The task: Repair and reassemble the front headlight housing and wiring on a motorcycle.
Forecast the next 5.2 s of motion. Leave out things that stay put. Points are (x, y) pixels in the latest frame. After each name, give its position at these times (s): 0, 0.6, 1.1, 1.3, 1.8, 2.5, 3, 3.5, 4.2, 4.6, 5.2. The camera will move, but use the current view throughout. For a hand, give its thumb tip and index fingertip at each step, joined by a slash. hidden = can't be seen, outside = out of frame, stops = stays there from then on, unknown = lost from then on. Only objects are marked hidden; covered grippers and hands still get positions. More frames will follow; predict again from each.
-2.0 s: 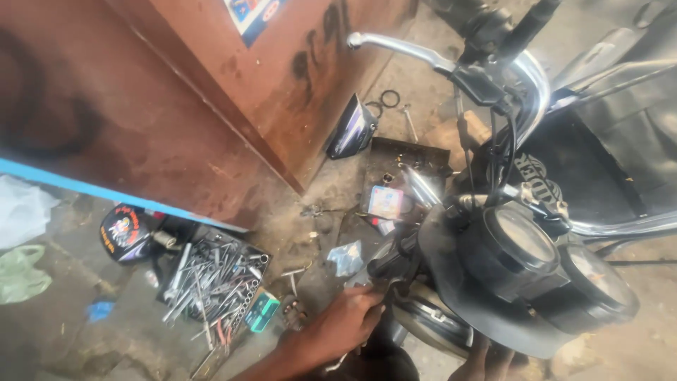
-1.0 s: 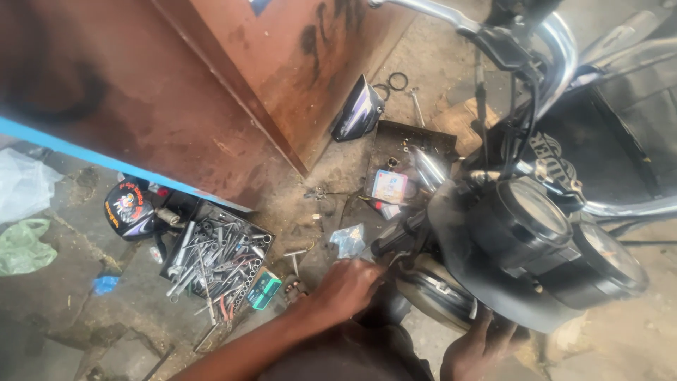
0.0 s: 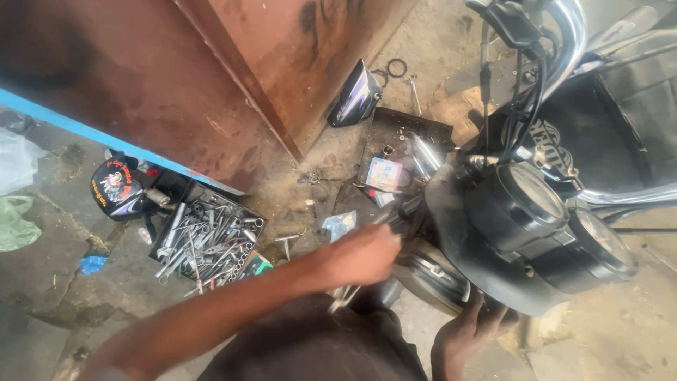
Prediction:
silver ring spanner: (355, 282) (363, 257) (378, 259) (373, 272) (362, 264) (378, 264) (355, 253) (357, 264) (347, 254) (359, 267) (376, 247)
left hand: (383, 263)/(377, 263) (361, 262)/(371, 237) (393, 250)/(389, 250) (385, 262)/(379, 262) (368, 267)/(377, 236) (388, 262)/(385, 264) (364, 258)/(372, 221) (373, 258)/(368, 260) (359, 259)/(366, 223) (366, 264)/(363, 268) (382, 252)/(375, 256)
right hand: (479, 290)/(501, 283) (480, 291)/(505, 281) (479, 290)/(510, 280) (478, 290)/(504, 279) (486, 295)/(510, 286) (480, 291)/(510, 283) (485, 293)/(518, 284) (476, 288)/(503, 283) (482, 286)/(505, 285) (479, 285)/(501, 281) (483, 288)/(508, 282)

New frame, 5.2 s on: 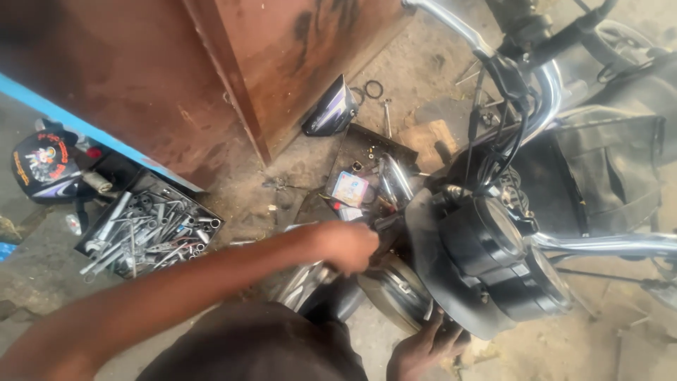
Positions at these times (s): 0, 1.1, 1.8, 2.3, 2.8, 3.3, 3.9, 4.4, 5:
silver ring spanner: (351, 258) (328, 249) (334, 273) (334, 272) (334, 267) (338, 266) (346, 243) (356, 228) (352, 226)
left hand: (357, 264)/(349, 267) (337, 267)/(351, 233) (339, 277)/(358, 241) (344, 276)/(359, 249) (346, 271)/(347, 263) (346, 275)/(353, 261) (346, 257)/(347, 245) (355, 242)/(363, 230) (343, 237)/(361, 219)
right hand: (442, 308)/(464, 305) (436, 309)/(461, 303) (434, 306)/(455, 298) (437, 313)/(461, 309) (436, 309)/(462, 304) (437, 313)/(464, 321) (424, 323)/(412, 302) (413, 317)/(416, 301) (410, 324)/(399, 294)

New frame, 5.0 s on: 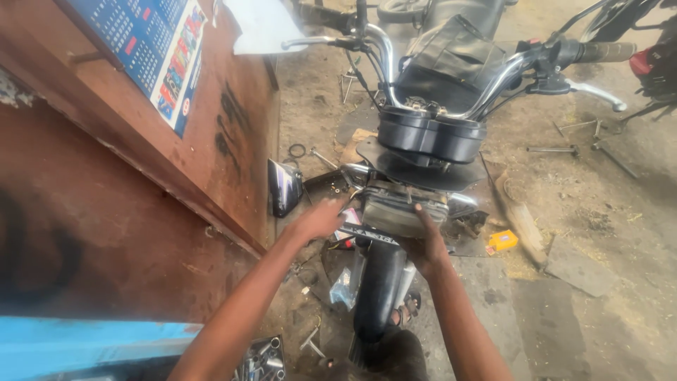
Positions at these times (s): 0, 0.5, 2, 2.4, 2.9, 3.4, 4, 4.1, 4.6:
silver ring spanner: (343, 206) (342, 212) (341, 210) (335, 213) (324, 220) (389, 238) (472, 261) (464, 255) (448, 248)
left hand: (344, 215)/(344, 198) (341, 225)/(345, 206) (335, 228)/(341, 202) (327, 236)/(334, 211) (325, 233)/(322, 222) (384, 293)/(379, 266) (423, 296)/(419, 271) (413, 291)/(410, 272) (403, 278)/(401, 264)
right hand: (421, 208)/(409, 215) (421, 211)/(411, 215) (419, 215)/(411, 214) (416, 220)/(407, 217) (414, 251)/(407, 247) (425, 291)/(425, 272) (469, 258)/(464, 247) (465, 247)/(455, 243) (450, 221)/(448, 211)

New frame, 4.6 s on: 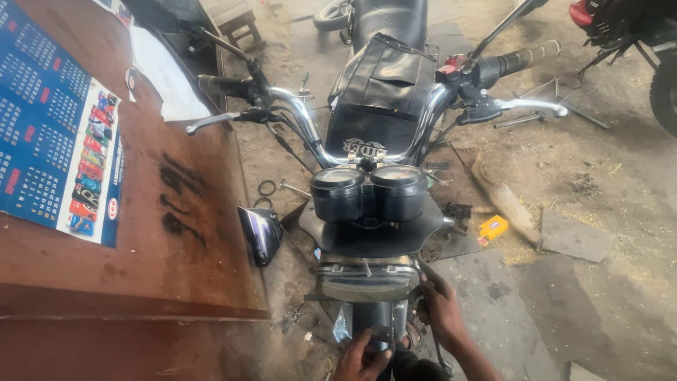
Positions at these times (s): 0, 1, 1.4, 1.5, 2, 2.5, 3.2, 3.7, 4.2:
silver ring spanner: (428, 309) (443, 265) (452, 323) (445, 333) (433, 314) (435, 331) (443, 329) (435, 291) (442, 323)
left hand: (388, 353)/(384, 332) (385, 367)/(383, 346) (378, 377)/(373, 353) (381, 376)/(375, 352) (386, 380)/(378, 357) (382, 374)/(369, 351) (368, 368)/(366, 348) (368, 365)/(365, 345) (360, 363)/(358, 344)
right hand: (423, 278)/(420, 261) (416, 258)/(412, 256) (438, 284)/(433, 267) (431, 291)/(427, 267) (426, 285)/(419, 275) (423, 288)/(417, 286) (428, 289)/(424, 290) (421, 273)/(418, 275) (428, 289)/(424, 283)

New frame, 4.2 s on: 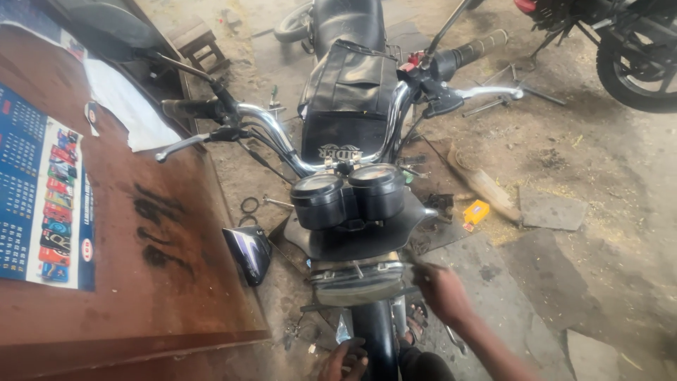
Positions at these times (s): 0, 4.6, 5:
right hand: (420, 276)/(415, 271) (418, 262)/(411, 253) (415, 262)/(408, 247)

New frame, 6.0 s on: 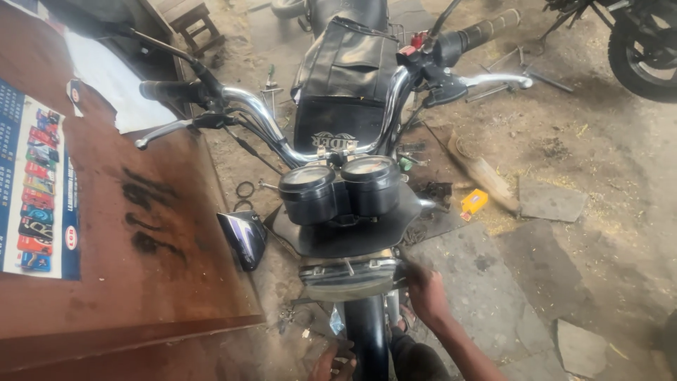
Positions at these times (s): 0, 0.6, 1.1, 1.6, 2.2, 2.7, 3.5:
silver ring spanner: (421, 296) (417, 294) hidden hidden (432, 304) (412, 304) (399, 302)
left hand: (353, 362)/(346, 344) (350, 359)/(337, 338) (160, 157)/(136, 128) (230, 259)/(216, 241) (341, 371)/(330, 345) (349, 374)/(342, 355) (354, 371)/(349, 354)

